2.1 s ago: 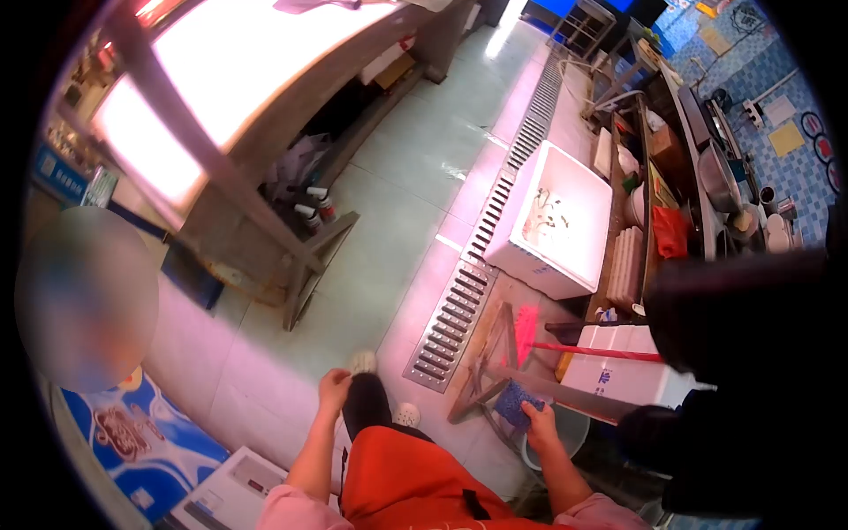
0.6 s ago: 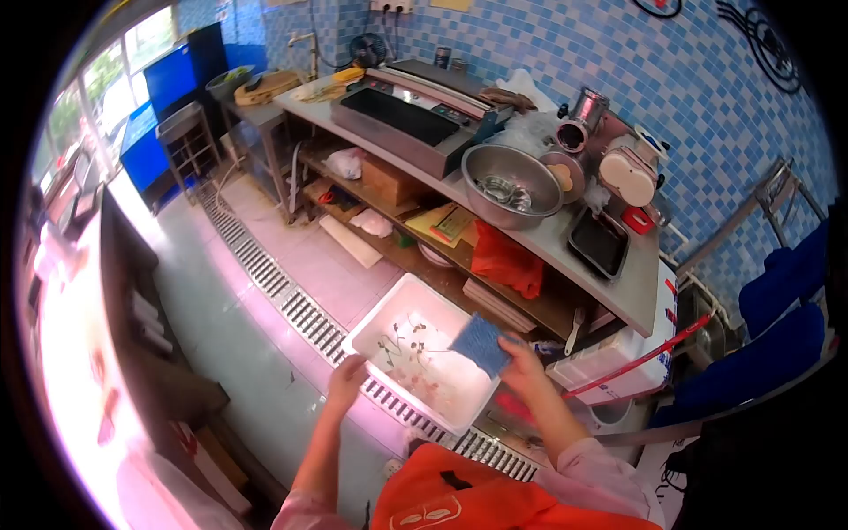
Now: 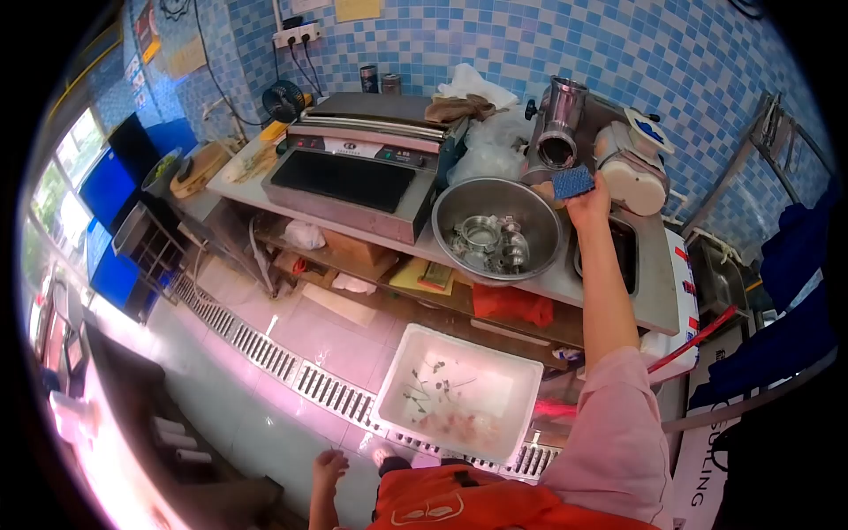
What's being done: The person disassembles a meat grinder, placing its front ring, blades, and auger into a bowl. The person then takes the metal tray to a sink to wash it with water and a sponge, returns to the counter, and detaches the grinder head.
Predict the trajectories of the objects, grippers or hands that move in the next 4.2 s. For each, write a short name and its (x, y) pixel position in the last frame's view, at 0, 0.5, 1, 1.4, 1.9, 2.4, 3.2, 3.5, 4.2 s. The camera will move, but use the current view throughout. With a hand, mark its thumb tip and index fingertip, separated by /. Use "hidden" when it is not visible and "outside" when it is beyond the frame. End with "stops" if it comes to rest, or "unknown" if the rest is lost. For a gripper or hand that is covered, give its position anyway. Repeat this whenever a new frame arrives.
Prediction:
blue scouring sponge: (572, 183) (543, 198) (553, 159) (548, 159) (545, 161) (544, 161) (539, 151) (537, 145) (540, 144)
left hand: (341, 458)/(342, 455) (301, 373)/(303, 372) (340, 359)/(343, 357) (336, 378)/(337, 376) (312, 299)/(315, 295) (372, 235)/(381, 235) (539, 102)/(536, 99) (538, 100)/(536, 101) (537, 97)/(538, 112)
right hand: (593, 171)/(583, 166) (564, 193)/(560, 190) (559, 160)/(561, 164) (554, 156)/(560, 160) (559, 160)/(565, 160) (558, 157)/(558, 158) (555, 157)/(551, 160) stops

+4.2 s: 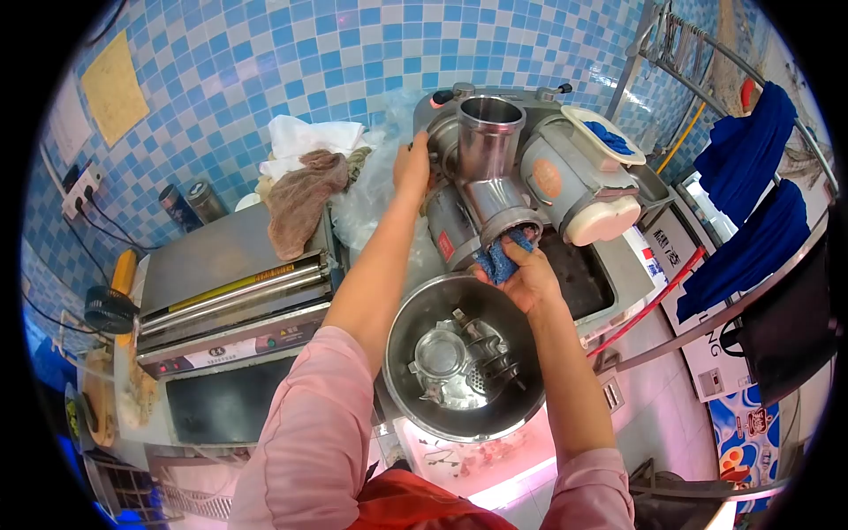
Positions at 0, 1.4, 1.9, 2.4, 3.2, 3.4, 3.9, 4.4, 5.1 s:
blue scouring sponge: (505, 256) (487, 342) hidden hidden (503, 328) stops
left hand: (421, 135)/(428, 155) (410, 133)/(423, 164) (419, 133)/(420, 151) (423, 134)/(423, 155) (424, 139)/(420, 136) (424, 142)/(424, 142) (420, 144)/(425, 161) (416, 136)/(429, 168) (434, 153)/(416, 143)
right hand: (505, 236)/(497, 235) (486, 349)/(487, 328) (445, 271)/(450, 265) (431, 163)/(411, 179) (432, 151)/(415, 145) (432, 148)/(415, 148) (423, 155)/(412, 187) (475, 225)/(544, 196) (487, 230)/(536, 210)

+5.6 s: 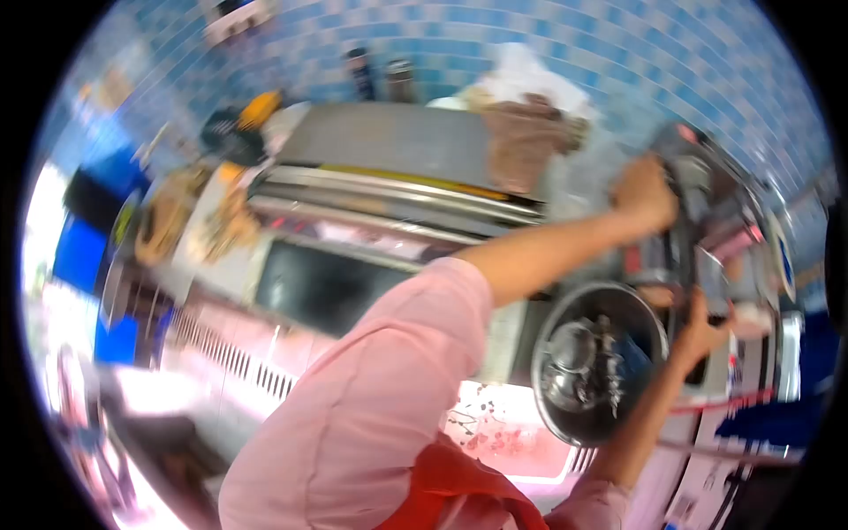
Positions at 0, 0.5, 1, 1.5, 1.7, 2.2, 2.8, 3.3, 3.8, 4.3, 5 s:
steel meat grinder head: (712, 252) (708, 241) (711, 237) (708, 237) (710, 235) (710, 232) (711, 234) (713, 245) (759, 383) (432, 505) (255, 453)
left hand: (663, 196)/(652, 173) (332, 299)/(334, 289) (277, 250)/(265, 227) (286, 228)/(272, 190) (348, 192)/(354, 150) (358, 200)/(368, 163) (373, 211)/(389, 177) (704, 242)/(689, 253) (766, 316)/(774, 333) (415, 485)/(443, 487) (264, 452)/(284, 459)
right hand: (697, 288)/(722, 295) (697, 285)/(722, 295) (697, 283)/(721, 292) (701, 281)/(726, 291) (703, 280)/(727, 292) (698, 274)/(729, 283) (701, 278)/(724, 287) (703, 289)/(727, 298) (710, 444)/(750, 456) outside (255, 474)/(245, 447)

